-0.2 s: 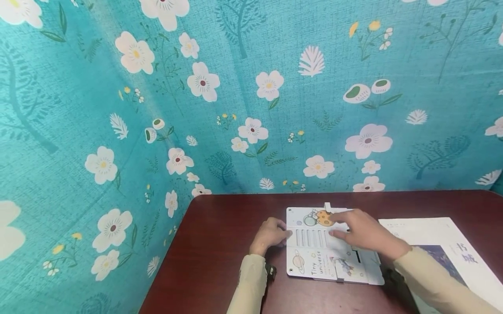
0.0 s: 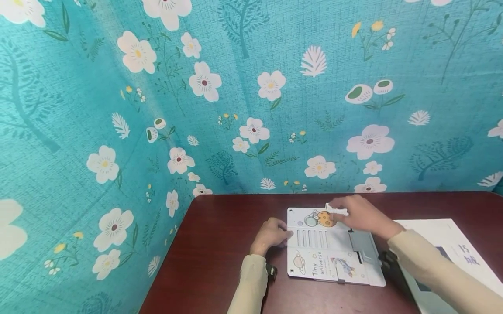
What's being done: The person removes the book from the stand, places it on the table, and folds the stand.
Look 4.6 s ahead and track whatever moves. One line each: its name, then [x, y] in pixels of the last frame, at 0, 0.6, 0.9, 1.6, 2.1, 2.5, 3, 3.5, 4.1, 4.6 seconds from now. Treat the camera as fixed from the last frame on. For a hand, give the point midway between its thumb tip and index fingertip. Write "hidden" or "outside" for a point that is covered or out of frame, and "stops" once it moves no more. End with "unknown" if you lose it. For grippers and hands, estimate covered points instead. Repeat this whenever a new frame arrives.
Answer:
right hand: [335, 213] [336, 204] [334, 207] [335, 210] [342, 216] [357, 233] [362, 238] [362, 241] [357, 244] [357, 245]

